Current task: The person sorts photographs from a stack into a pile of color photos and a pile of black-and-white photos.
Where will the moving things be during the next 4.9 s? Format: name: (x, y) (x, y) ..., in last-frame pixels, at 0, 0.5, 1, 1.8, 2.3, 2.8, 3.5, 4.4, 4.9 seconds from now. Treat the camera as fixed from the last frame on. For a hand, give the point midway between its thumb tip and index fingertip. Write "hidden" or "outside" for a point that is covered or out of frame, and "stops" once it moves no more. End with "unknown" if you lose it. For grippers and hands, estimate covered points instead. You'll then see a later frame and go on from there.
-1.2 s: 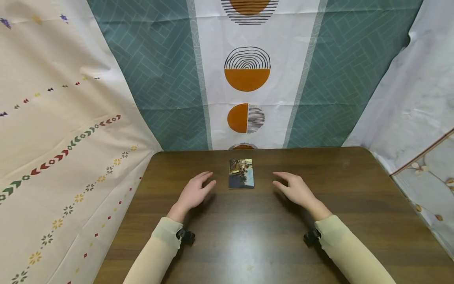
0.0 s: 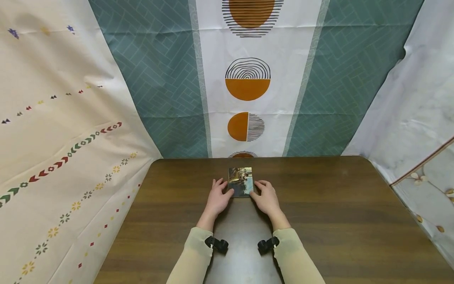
color photo of a waterfront scene: (240, 182) (241, 182) (241, 182) (241, 179) (228, 185) (205, 185) (198, 183) stops
right hand: (251, 187) (250, 188) (250, 187) (249, 185) (236, 192) (212, 191) (205, 188) stops

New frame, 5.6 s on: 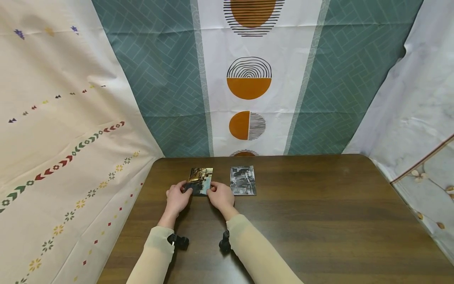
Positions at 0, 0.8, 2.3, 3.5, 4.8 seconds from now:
left hand: (186, 185) (196, 184) (232, 184) (230, 183) (229, 181)
right hand: (207, 186) (211, 188) (257, 179) (252, 182) (252, 180)

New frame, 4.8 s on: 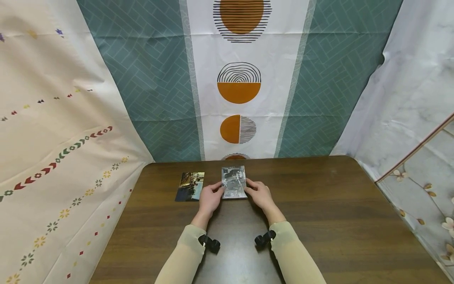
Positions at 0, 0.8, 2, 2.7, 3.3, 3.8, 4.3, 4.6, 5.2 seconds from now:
black-and-white street photo: (233, 181) (239, 182) (282, 185) stops
left hand: (221, 185) (226, 186) (270, 189) (271, 190) (271, 190) (271, 190) (271, 190) (267, 191) (244, 188)
right hand: (244, 183) (249, 184) (292, 187) (291, 186) (291, 186) (292, 186) (293, 185) (293, 185) (289, 180)

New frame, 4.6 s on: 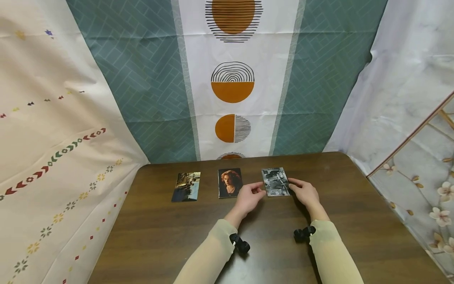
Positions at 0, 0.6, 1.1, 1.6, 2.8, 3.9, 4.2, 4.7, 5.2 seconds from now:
left hand: (263, 188) (240, 186) (224, 187) (216, 189) stops
right hand: (288, 182) (284, 177) (258, 179) (247, 184) (239, 186) stops

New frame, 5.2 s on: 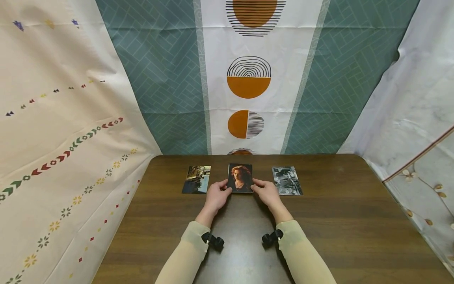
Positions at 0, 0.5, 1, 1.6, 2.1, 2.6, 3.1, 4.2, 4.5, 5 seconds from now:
color portrait photo of a red-haired woman: (240, 178) (237, 176) (221, 176) (202, 178) (197, 177) stops
left hand: (228, 184) (224, 183) (208, 183) (188, 186) (183, 184) (184, 186) (184, 186) (184, 186) (184, 185) (188, 182)
right hand: (250, 183) (247, 181) (230, 181) (210, 184) (202, 185) (202, 186) (202, 187) (203, 187) (203, 187) (208, 186)

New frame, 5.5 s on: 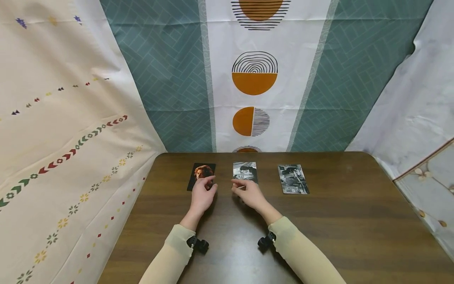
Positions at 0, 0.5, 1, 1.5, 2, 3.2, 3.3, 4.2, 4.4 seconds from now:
black-and-white photo of people: (245, 174) (245, 174) (245, 174) (245, 176) (245, 176) (245, 176) (245, 176) (266, 173) (274, 173)
left hand: (214, 181) (229, 181) (232, 182) (232, 183) (233, 184) (233, 183) (233, 184) (256, 183) (263, 183)
right hand: (230, 185) (250, 181) (257, 182) (257, 182) (256, 183) (254, 183) (254, 183) (276, 182) (283, 183)

